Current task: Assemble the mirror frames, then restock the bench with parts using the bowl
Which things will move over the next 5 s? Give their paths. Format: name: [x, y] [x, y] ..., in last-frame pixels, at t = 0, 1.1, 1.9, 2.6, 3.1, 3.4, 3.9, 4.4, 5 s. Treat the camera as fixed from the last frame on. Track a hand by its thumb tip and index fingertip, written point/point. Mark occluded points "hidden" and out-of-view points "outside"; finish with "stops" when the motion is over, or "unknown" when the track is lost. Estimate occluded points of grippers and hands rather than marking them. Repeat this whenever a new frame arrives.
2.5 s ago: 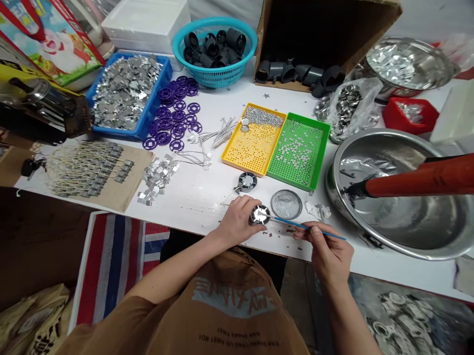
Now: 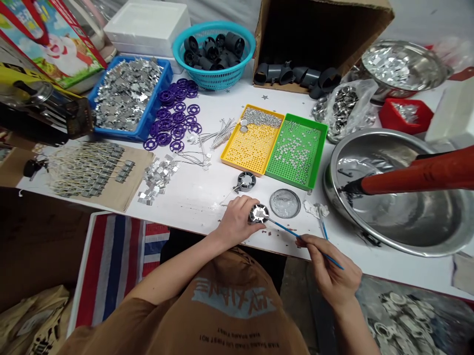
thin blue brush: [305, 243] [321, 237] [313, 241] [324, 234] [266, 219] [265, 219] [263, 218] stops
black round housing with silver center: [259, 213] [259, 213] [259, 212] [254, 203] [246, 197] stops
purple plastic ring frame: hidden hidden hidden hidden hidden hidden [175, 140] [189, 187] [198, 193]
left hand: [266, 226]/[261, 205] [266, 227]/[260, 206] [265, 227]/[260, 205] [263, 216]/[253, 194] [184, 195]/[184, 188] [158, 175]/[156, 166] [162, 175]/[160, 171] [166, 183]/[171, 183] [181, 200]/[183, 196]
right hand: [310, 248]/[303, 240] [319, 238]/[315, 231] [315, 240]/[310, 233] [332, 231]/[329, 226] [278, 216]/[282, 212] [181, 138]/[178, 140] [176, 150]/[175, 143] [192, 193]/[192, 195] [199, 199]/[197, 187]

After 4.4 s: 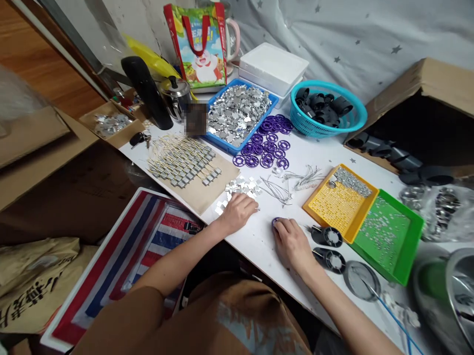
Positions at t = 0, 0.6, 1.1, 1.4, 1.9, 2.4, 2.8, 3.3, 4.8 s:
purple plastic ring frame: [277, 223] [279, 232] [278, 234] [277, 235] [269, 234] [267, 234] [272, 231] [278, 238] [278, 238]
purple plastic ring frame: hidden hidden hidden hidden hidden hidden hidden [271, 158] [259, 226]
small square mirror piece: hidden [260, 227] [265, 232] [268, 233] [268, 235] [267, 235] [272, 231] [278, 238] [278, 238]
left hand: [258, 209]/[257, 210] [261, 231]/[263, 226] [267, 235]/[269, 227] [268, 237]/[271, 231] [261, 237]/[271, 236] [261, 240]/[271, 236] [262, 239]/[276, 233] [255, 231]/[261, 219] [246, 228]/[257, 222]
right hand: [277, 230]/[273, 231] [277, 237]/[277, 223] [280, 241]/[280, 227] [277, 243]/[278, 227] [266, 241]/[273, 228] [266, 236]/[273, 234] [281, 202]/[281, 198] [269, 168]/[270, 161] [258, 234]/[260, 219]

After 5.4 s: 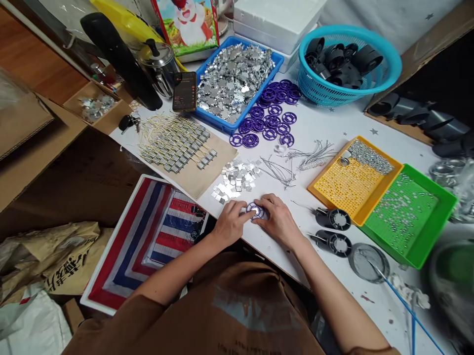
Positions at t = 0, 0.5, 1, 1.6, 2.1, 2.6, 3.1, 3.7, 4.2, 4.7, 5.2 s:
purple plastic ring frame: [255, 210] [255, 212] [256, 213] [260, 218] [263, 227] [273, 247] [273, 237] [269, 237] [274, 239] [277, 240] [280, 245]
small square mirror piece: [255, 210] [255, 212] [256, 213] [260, 218] [263, 227] hidden hidden hidden hidden hidden hidden
thin white wire: hidden hidden [290, 175] [291, 242] [286, 250] [281, 260] [285, 257] [285, 253] [295, 250] [293, 256] [297, 253]
left hand: [244, 215]/[256, 212] [244, 214]/[258, 210] [260, 222]/[260, 203] [259, 227]/[262, 210] [261, 235]/[269, 219] [268, 247]/[280, 233] [271, 246]/[277, 228] [268, 245]/[273, 230] [274, 247]/[280, 231] [277, 249]/[281, 233] [281, 256]/[284, 237]
right hand: [252, 220]/[252, 203] [288, 187]/[293, 187] [294, 174]/[292, 177] [295, 247]/[290, 245] [294, 255]/[289, 259] [289, 267]/[280, 262] [297, 272]/[290, 271] [298, 268]/[292, 265] [308, 256]/[303, 255] [305, 257]/[302, 260] [310, 254]/[306, 254]

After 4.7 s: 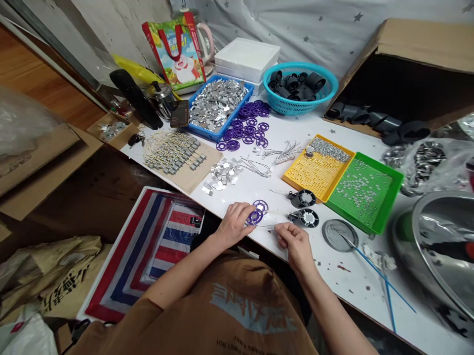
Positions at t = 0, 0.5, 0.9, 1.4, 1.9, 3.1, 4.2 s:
purple plastic ring frame: [255, 216] [258, 221] [257, 223] [258, 225] [259, 227] [260, 233] [266, 236]
left hand: [256, 224]/[257, 209] [260, 231]/[261, 214] [259, 233]/[259, 214] [259, 235]/[262, 216] [261, 242]/[262, 218] [266, 248]/[267, 226] [268, 253]/[267, 229]
right hand: [276, 224]/[277, 231] [280, 221]/[280, 226] [269, 230]/[263, 221] [264, 231]/[259, 228] [266, 237]/[259, 233] [265, 231]/[263, 234] [266, 253]/[267, 221]

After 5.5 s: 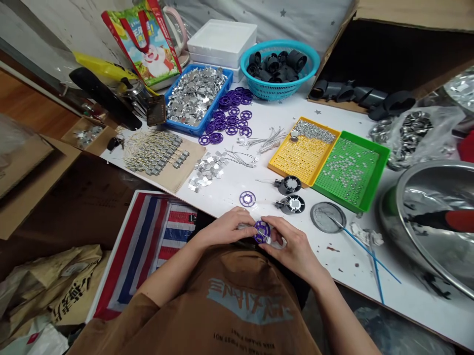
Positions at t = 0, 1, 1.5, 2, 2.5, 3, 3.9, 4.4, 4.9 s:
purple plastic ring frame: [261, 232] [270, 233] [284, 238] [288, 240] [285, 236] [283, 235] [285, 236] [282, 235] [282, 239]
left hand: [259, 232]/[259, 234] [270, 225]/[260, 237] [272, 227]/[266, 236] [271, 232]/[266, 241] [279, 243]/[284, 241] [284, 243]/[277, 238] [280, 236]/[281, 238] [279, 234]/[275, 238] [286, 232]/[274, 242]
right hand: [265, 241]/[262, 219] [276, 234]/[272, 220] [272, 238]/[275, 230] [269, 240]/[272, 231] [265, 243]/[276, 215] [292, 232]/[291, 235] [295, 227]/[296, 221] [290, 227]/[290, 219] [272, 237]/[267, 219]

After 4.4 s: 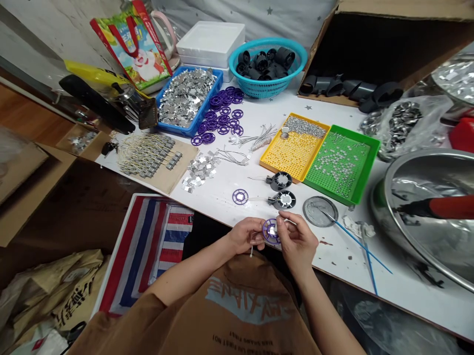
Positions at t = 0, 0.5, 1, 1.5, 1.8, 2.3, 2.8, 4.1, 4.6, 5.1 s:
black round housing with silver center: [286, 199] [286, 199] [286, 199] [286, 199] [286, 199] [286, 199] [285, 206] [278, 208] stops
purple plastic ring frame: [272, 231] [271, 234] [275, 234] [297, 230] [307, 224] [305, 223] [311, 215] hidden hidden hidden
thin white wire: hidden hidden [264, 227] [275, 217] [284, 211] [282, 214] [291, 205] hidden hidden hidden
left hand: [268, 230]/[265, 234] [274, 227]/[264, 238] [260, 225]/[255, 233] [270, 213]/[271, 214] [282, 211]/[282, 209] [277, 210]/[282, 211] [289, 219]/[289, 197] [268, 205]/[274, 205] [273, 206]/[273, 210] [268, 210]/[271, 210]
right hand: [279, 222]/[279, 214] [262, 233]/[256, 215] [264, 230]/[258, 219] [283, 225]/[281, 222] [294, 218]/[291, 212] [290, 218]/[288, 216] [300, 208]/[296, 208] [283, 208]/[285, 213] stops

